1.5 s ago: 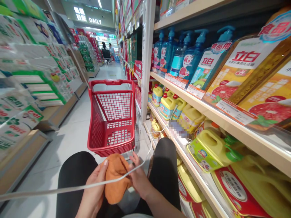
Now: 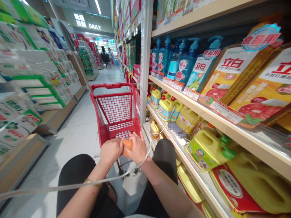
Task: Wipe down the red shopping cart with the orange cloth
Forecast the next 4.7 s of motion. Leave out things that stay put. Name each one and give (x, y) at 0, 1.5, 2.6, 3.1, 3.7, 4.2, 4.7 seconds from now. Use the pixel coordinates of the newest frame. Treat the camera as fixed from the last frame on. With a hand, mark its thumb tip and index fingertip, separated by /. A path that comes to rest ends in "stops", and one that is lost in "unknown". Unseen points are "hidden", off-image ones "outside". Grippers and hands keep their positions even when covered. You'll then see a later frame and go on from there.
orange cloth: (128, 145) (132, 141) (135, 144) (133, 140) (130, 144) (135, 143) (132, 140)
left hand: (123, 139)/(121, 144) (125, 143)/(124, 135) (122, 142)/(123, 136) (124, 141)/(125, 137) stops
right hand: (126, 146)/(126, 138) (131, 137)/(134, 126) (133, 135)/(135, 125) (132, 136)/(135, 125) (130, 138)/(132, 126) (134, 136)/(136, 125) (132, 133)/(134, 123)

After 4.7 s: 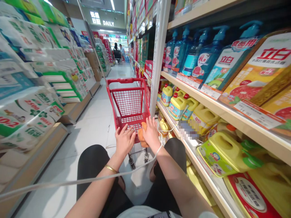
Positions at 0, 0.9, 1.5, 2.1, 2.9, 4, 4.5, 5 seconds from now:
red shopping cart: (129, 110) (129, 105) (128, 104) (127, 103) stops
orange cloth: (142, 136) (137, 128) (142, 123) (137, 121) (135, 123) (143, 122) (141, 122) (139, 122)
left hand: (134, 133)/(136, 131) (132, 122)/(133, 122) (130, 121)/(128, 115) (127, 120)/(125, 115) (129, 121)/(130, 116) (131, 120)/(131, 114) (135, 121)/(134, 115) (136, 123)/(133, 114)
right hand: (142, 129)/(145, 119) (137, 124)/(137, 117) (142, 115)/(144, 109) (136, 118)/(136, 112) (137, 118)/(137, 112) (143, 114)/(146, 108) (139, 115)/(142, 110) (136, 117)/(137, 113)

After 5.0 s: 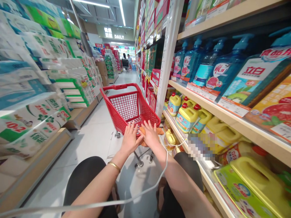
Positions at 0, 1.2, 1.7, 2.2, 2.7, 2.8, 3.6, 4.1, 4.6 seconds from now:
red shopping cart: (130, 112) (132, 113) (132, 112) (132, 112) (131, 113) (131, 115) (126, 119) stops
orange cloth: (144, 134) (151, 135) (148, 137) (147, 138) (150, 139) (152, 138) (151, 134) (141, 135) (141, 133)
left hand: (142, 135)/(138, 124) (142, 133)/(138, 123) (143, 134)/(140, 124) (144, 134)/(141, 124) (141, 130)/(142, 124) (133, 122)/(134, 118) (123, 119)/(123, 119) (125, 120)/(125, 118) (125, 119)/(124, 117)
right hand: (141, 129)/(143, 123) (152, 126)/(154, 122) (149, 129)/(150, 123) (148, 129)/(150, 123) (148, 129)/(146, 126) (150, 127)/(149, 125) (148, 125)/(150, 121) (142, 123)/(145, 118) (144, 123)/(147, 119)

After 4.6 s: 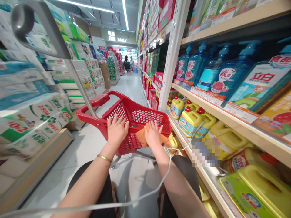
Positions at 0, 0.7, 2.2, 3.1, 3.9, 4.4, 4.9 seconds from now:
orange cloth: (144, 137) (142, 138) (139, 139) (135, 139) (149, 138) (147, 139) (145, 138)
right hand: (147, 127)/(150, 122) (148, 126)/(151, 122) (144, 127)/(145, 124) (138, 129)/(140, 123) (154, 127)/(156, 125) (153, 127)/(157, 125) (151, 127)/(154, 125)

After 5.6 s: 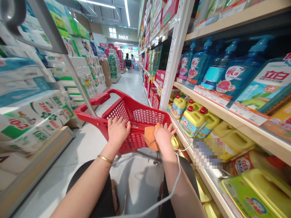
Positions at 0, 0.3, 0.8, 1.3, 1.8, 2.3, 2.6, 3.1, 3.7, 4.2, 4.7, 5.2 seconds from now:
red shopping cart: (129, 122) (130, 122) (130, 123) (130, 122) (129, 122) (131, 123) (130, 122) (123, 124) (125, 129) (133, 134) (142, 132) (145, 136)
orange cloth: (151, 137) (135, 139) (136, 138) (136, 138) (135, 137) (140, 136) (140, 134) (138, 132) (137, 136) (149, 132) (160, 125) (170, 130)
left hand: (130, 122)/(128, 122) (130, 123)/(129, 123) (130, 122)/(129, 123) (129, 122)/(128, 113) (129, 123)/(128, 114) (128, 121)/(127, 113) (129, 120)/(127, 113) (133, 124)/(132, 115) (90, 121)/(100, 124) (134, 126)/(138, 117) (123, 118)/(123, 122) (124, 126)/(124, 130)
right hand: (156, 126)/(159, 124) (140, 128)/(142, 122) (139, 127)/(142, 122) (140, 127)/(142, 121) (140, 127)/(143, 120) (145, 126)/(146, 121) (143, 123)/(144, 120) (138, 119)/(137, 117) (138, 121)/(138, 118) (149, 125)/(152, 112) (161, 120)/(162, 114) (172, 122)/(172, 118)

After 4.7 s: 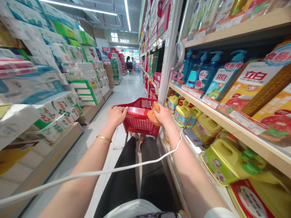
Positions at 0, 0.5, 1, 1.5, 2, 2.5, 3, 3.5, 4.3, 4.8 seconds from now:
orange cloth: (154, 114) (161, 118) (146, 121) (139, 123) (139, 124) (142, 151) (127, 158) (138, 163) (148, 143) (143, 116)
left hand: (128, 108)/(127, 112) (128, 113)/(128, 117) (130, 113)/(131, 108) (130, 113)/(130, 108) (129, 113)/(131, 109) (135, 143)/(138, 143) (124, 137)/(130, 141) (141, 161)/(140, 149) (141, 153)/(143, 140) (131, 110)/(131, 106)
right hand: (155, 110)/(155, 106) (162, 111)/(163, 109) (144, 115)/(143, 109) (141, 115)/(143, 109) (137, 118)/(137, 110) (147, 133)/(146, 127) (137, 157)/(132, 148) (140, 146)/(135, 140) (150, 136)/(154, 127) (143, 117)/(145, 109)

